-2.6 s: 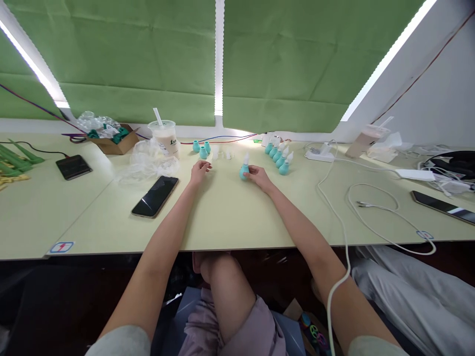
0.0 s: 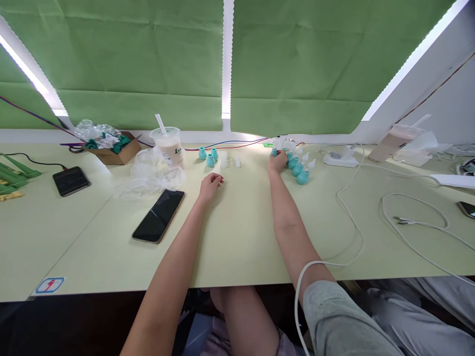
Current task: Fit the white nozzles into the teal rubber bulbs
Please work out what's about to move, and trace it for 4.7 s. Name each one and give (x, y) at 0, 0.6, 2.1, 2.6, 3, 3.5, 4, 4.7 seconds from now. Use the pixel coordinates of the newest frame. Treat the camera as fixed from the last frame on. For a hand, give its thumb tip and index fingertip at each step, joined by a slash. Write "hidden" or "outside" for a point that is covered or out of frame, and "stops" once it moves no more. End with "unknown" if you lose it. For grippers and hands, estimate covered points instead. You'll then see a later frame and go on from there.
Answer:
small white nozzle base: hidden hidden (227, 178) (227, 177) (225, 180) (227, 182) (227, 183) (240, 188)
left hand: (220, 178)/(222, 180) (220, 178)/(223, 181) (227, 180)/(227, 176) (229, 179)/(228, 175) (227, 182)/(229, 178) (227, 186)/(229, 181) (227, 186)/(229, 181) (242, 191)/(242, 186)
right hand: (274, 155)/(276, 152) (273, 155)/(278, 151) (228, 175)/(230, 176) (230, 178)/(229, 178) (246, 163)/(246, 161) (245, 163)/(244, 163) (243, 164)/(243, 164) (248, 185)/(246, 184)

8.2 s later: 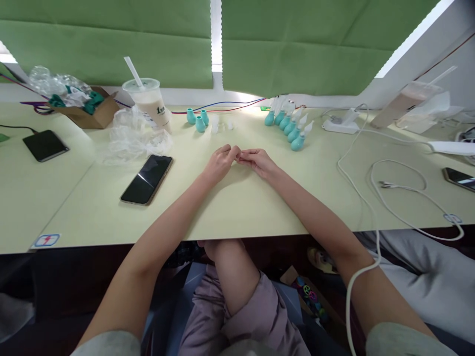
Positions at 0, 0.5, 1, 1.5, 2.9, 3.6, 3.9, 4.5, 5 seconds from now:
left hand: (237, 154)/(237, 158) (235, 153)/(235, 158) (237, 150)/(232, 151) (238, 150)/(231, 151) (239, 152)/(234, 151) (239, 153)/(234, 152) (238, 153)/(234, 153) (236, 152)/(236, 155) (235, 152)/(235, 157)

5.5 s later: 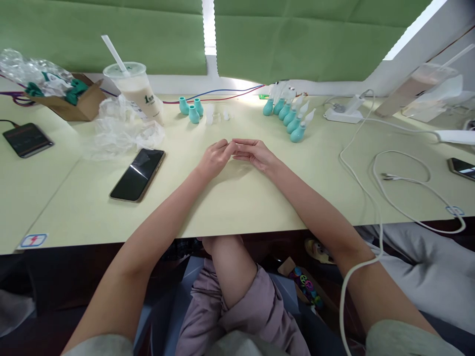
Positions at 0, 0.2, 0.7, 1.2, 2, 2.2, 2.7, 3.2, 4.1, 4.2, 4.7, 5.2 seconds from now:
small white nozzle base: (235, 149) (233, 148) (229, 139) (227, 138) (228, 142) (230, 141) (233, 144) (234, 143) (256, 141) (253, 142) stops
left hand: (231, 148)/(233, 152) (230, 148)/(232, 152) (231, 140)/(224, 138) (229, 139)/(223, 137) (232, 144)/(228, 142) (230, 143)/(228, 142) (232, 144)/(231, 139) (235, 144)/(231, 137) (219, 137)/(219, 135) (218, 138)/(218, 136) (212, 146)/(215, 136) (208, 146)/(209, 139)
right hand: (234, 146)/(231, 141) (233, 147)/(232, 140) (238, 142)/(237, 131) (233, 151)/(240, 140) (249, 125)/(245, 140) (237, 138)/(228, 138) (234, 143)/(228, 143) (233, 142)/(229, 145) (255, 145)/(254, 141) (252, 147)/(251, 141) (259, 128)/(256, 125) (262, 132)/(255, 130)

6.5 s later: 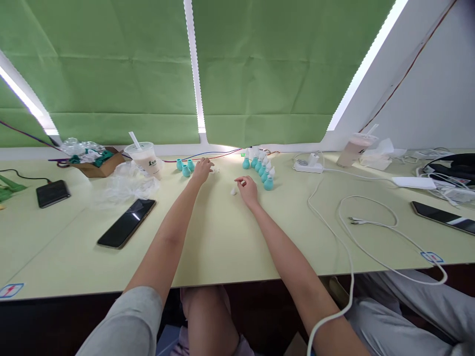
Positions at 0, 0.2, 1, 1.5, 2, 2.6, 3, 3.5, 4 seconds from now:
left hand: (211, 169)/(213, 167) (211, 170)/(214, 172) (204, 169)/(206, 166) (208, 173)/(208, 175) (209, 171)/(210, 174) (217, 188)/(221, 189) (218, 190)/(220, 190) (193, 172)/(196, 168) (197, 176)/(198, 176)
right hand: (240, 183)/(234, 182) (239, 182)/(235, 182) (240, 182)/(235, 182) (240, 182)/(235, 182) (241, 182)/(235, 182) (220, 188)/(216, 188) (221, 189)/(218, 190) stops

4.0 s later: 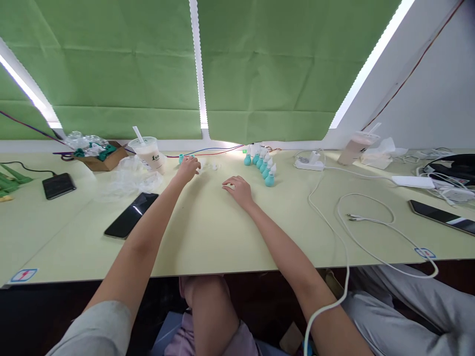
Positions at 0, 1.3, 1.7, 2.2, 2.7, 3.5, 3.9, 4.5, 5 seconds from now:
translucent white nozzle tip: (198, 169) (216, 192) (218, 191) (216, 189) (216, 188) stops
left hand: (199, 172)/(200, 172) (220, 193)/(218, 190) (220, 190)/(220, 189) (219, 190)/(218, 188) (221, 190)/(219, 186) (219, 188)/(218, 186) (220, 187)/(213, 181) (217, 187)/(217, 182) (219, 186)/(219, 183)
right hand: (223, 186)/(222, 186) (221, 188)/(220, 190) (221, 188)/(220, 190) (218, 189)/(218, 187) (218, 189)/(218, 185) (217, 189)/(215, 184) (216, 187)/(216, 184) (216, 187)/(224, 170) (218, 185)/(230, 181)

